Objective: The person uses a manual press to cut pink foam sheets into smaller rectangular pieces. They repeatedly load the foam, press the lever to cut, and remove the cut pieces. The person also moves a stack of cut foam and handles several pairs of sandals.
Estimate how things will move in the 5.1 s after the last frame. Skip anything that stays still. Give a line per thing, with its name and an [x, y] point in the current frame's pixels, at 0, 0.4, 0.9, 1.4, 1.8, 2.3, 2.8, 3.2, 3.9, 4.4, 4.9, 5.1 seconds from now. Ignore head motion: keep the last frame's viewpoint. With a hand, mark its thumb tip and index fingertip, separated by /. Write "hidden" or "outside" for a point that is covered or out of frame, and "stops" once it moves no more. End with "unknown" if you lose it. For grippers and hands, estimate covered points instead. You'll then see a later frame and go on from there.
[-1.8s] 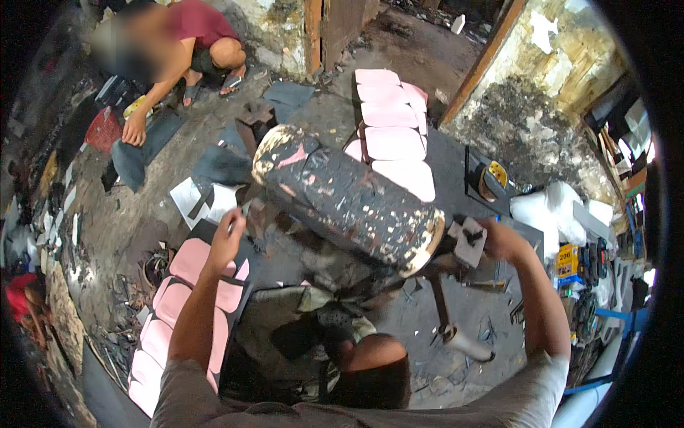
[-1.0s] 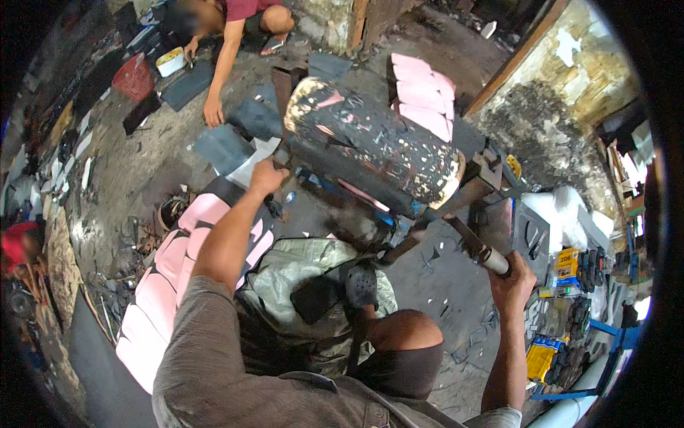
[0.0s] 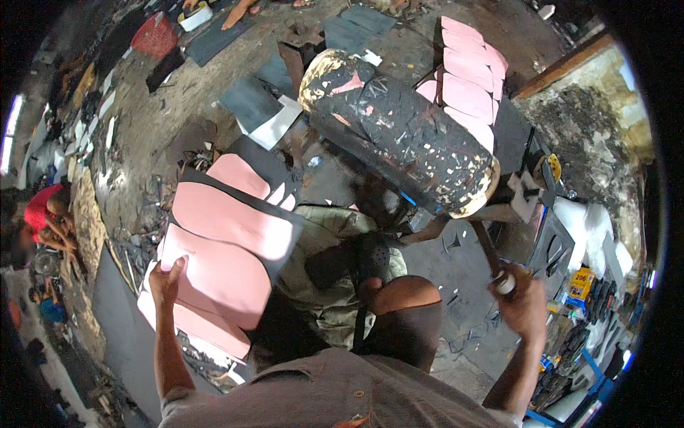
hand-cranked roller press: [395, 141] [398, 138] [400, 136] [367, 128] [395, 113] [376, 134] [397, 122] [381, 134] [419, 128] [407, 130] [397, 127] [385, 139]
black sheet with pink foam pads: [214, 267] [300, 275] [329, 255] [316, 239] [325, 224] [380, 170] [388, 171] [446, 62] stops
black sheet with pink foam pads: [237, 173] [237, 173] [237, 173] [237, 173] [237, 173] [237, 173] [237, 173] [237, 173] [215, 239] [250, 275] [318, 227] [328, 213]
left hand: [185, 259]/[181, 259] [251, 257]/[234, 271] [291, 232]/[262, 246] [261, 273]/[256, 270] [257, 260]/[243, 257] [270, 237]/[267, 236] [323, 154]/[325, 158] [225, 200]/[226, 208] [204, 242]/[175, 224] [217, 243]/[201, 250] [303, 168]/[288, 179] [271, 241]/[268, 230]
right hand: [495, 292]/[502, 277] [496, 288]/[504, 276] [505, 276]/[511, 269] [470, 183]/[475, 178] [433, 306]/[439, 288] [511, 172]/[516, 168] [465, 313]/[469, 297] [501, 175]/[505, 167] [557, 244]/[572, 220] [544, 247]/[551, 240] [528, 158]/[535, 156] [445, 230]/[453, 223]

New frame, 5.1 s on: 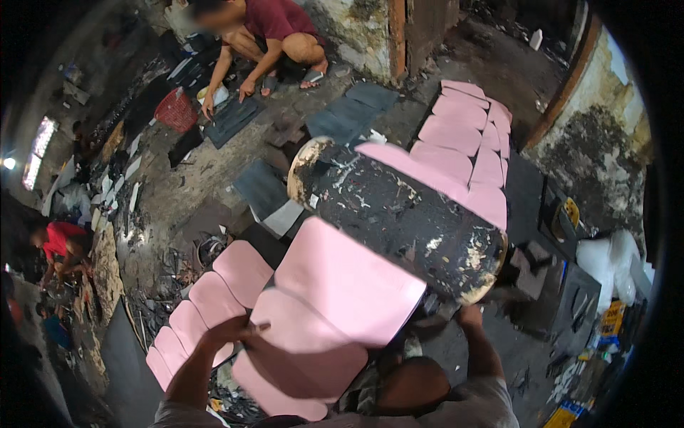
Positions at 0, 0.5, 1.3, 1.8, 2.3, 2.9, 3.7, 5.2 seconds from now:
hand-cranked roller press: [397, 221] [397, 209] [407, 210] [414, 212] [435, 204] [442, 203] [403, 212] [424, 189]
black sheet with pink foam pads: [331, 305] [346, 283] [430, 133] stops
black sheet with pink foam pads: [208, 305] [208, 305] [208, 305] [208, 305] [211, 314] [194, 314] [310, 356] [345, 309]
left hand: [271, 331]/[272, 319] [252, 339]/[250, 333] [256, 278]/[247, 269] [219, 340]/[206, 332] [223, 294]/[199, 281] [207, 293]/[184, 277] [255, 336]/[247, 339] [296, 306]/[292, 304]
right hand: [461, 308]/[470, 300] [566, 304]/[571, 291] [516, 375]/[516, 360] [451, 341]/[456, 329] [581, 282]/[591, 259] [587, 270]/[594, 250] [572, 275]/[584, 253] [457, 344]/[458, 333]

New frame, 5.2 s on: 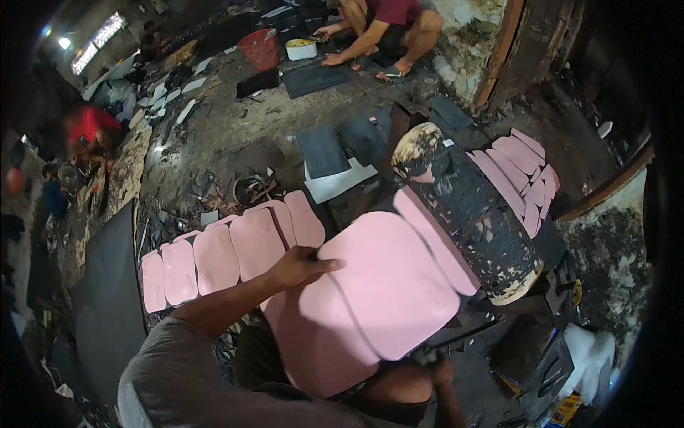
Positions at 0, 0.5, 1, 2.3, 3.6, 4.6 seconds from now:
black sheet with pink foam pads: [379, 284] [426, 245] [520, 159] [520, 159] [520, 159] hidden
black sheet with pink foam pads: [222, 255] [222, 255] [222, 255] [299, 314] [410, 254] [500, 164]
left hand: [335, 265]/[327, 263] [342, 248]/[342, 250] [246, 249]/[240, 249] [267, 273]/[261, 266] [288, 299]/[284, 291] [282, 224]/[277, 225]
right hand: [441, 363]/[445, 354] [587, 286]/[600, 276] [438, 377]/[446, 367] [575, 318]/[588, 308] [586, 303]/[594, 295] [562, 330]/[573, 326]

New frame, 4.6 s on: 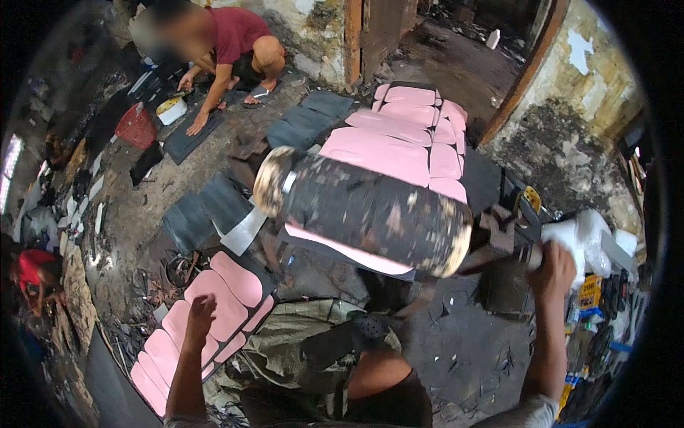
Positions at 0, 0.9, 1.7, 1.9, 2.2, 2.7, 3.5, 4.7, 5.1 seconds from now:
hand-cranked roller press: [362, 211] [393, 204] [386, 204] [377, 202] [365, 212] [363, 205] [354, 210] [389, 201] [402, 202]
black sheet with pink foam pads: [196, 321] [199, 330] [224, 339] [281, 345] [303, 334] [309, 328] [323, 276] [390, 125] [390, 125]
left hand: [211, 296]/[211, 297] [210, 314]/[184, 302] [185, 352]/[168, 349] [228, 353]/[218, 341] [251, 340]/[237, 350] [276, 277]/[258, 284] [252, 372]/[247, 356] [200, 335]/[189, 335] [214, 322]/[184, 302]
right hand: [532, 256]/[541, 248] [523, 318]/[528, 304] [538, 213]/[548, 198] [531, 218]/[540, 203] [528, 219]/[543, 204] [436, 268]/[444, 259] [488, 203]/[491, 198] [432, 355]/[438, 339] [549, 243]/[554, 224]

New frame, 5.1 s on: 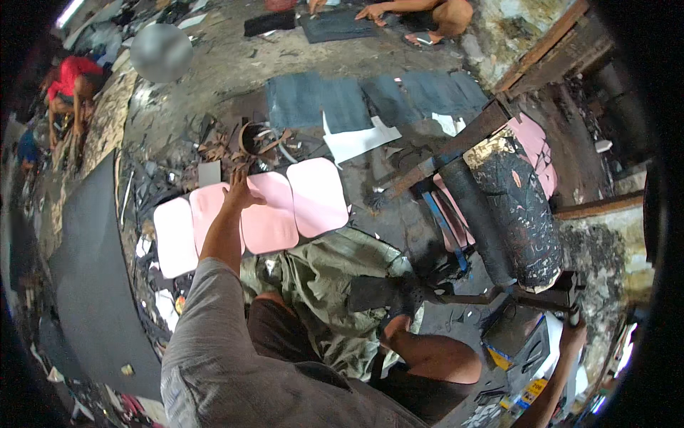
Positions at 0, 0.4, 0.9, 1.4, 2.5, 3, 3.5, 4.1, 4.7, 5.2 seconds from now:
hand-cranked roller press: [502, 214] [502, 217] [554, 246] [524, 212] [478, 205] [506, 213] stops
black sheet with pink foam pads: [251, 214] [255, 215] [390, 286] [399, 264] [439, 239] [505, 150] stops
left hand: [265, 207]/[242, 170] [266, 201]/[249, 170] [339, 265]/[310, 259] [386, 232]/[365, 224] [409, 237]/[403, 236] [264, 320]/[262, 299] [180, 385]/[178, 371] outside outside/[313, 426] [495, 180]/[448, 165]
right hand: [569, 320]/[578, 311] [573, 312]/[584, 304] [570, 305]/[579, 300] [540, 262]/[547, 257] [486, 280]/[488, 279] [486, 375]/[484, 373] [508, 276]/[507, 273] [456, 422]/[457, 415] [566, 364]/[565, 356] [552, 276]/[532, 293]

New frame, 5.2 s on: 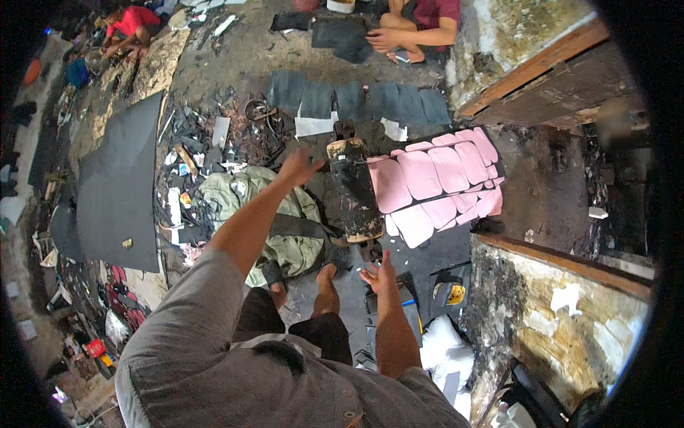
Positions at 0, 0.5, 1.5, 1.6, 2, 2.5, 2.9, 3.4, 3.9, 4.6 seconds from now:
hand-cranked roller press: [355, 193] [359, 203] [205, 229] [201, 229] [203, 215] [201, 174] stops
left hand: [322, 164]/[307, 152] [360, 135]/[353, 131] [130, 243]/[132, 243] [133, 256]/[135, 257] [168, 266]/[170, 267] [165, 254]/[154, 262] [218, 217]/[207, 208] [348, 189]/[343, 168] [422, 236]/[427, 211] [418, 197]/[429, 186]
right hand: [387, 251]/[379, 261] [389, 252]/[377, 246] [237, 206]/[248, 202] [213, 187]/[222, 185] [170, 166]/[178, 162] [274, 215]/[284, 207] [392, 303]/[394, 304] [396, 278]/[396, 277] [432, 236]/[422, 237] [442, 212]/[435, 210]

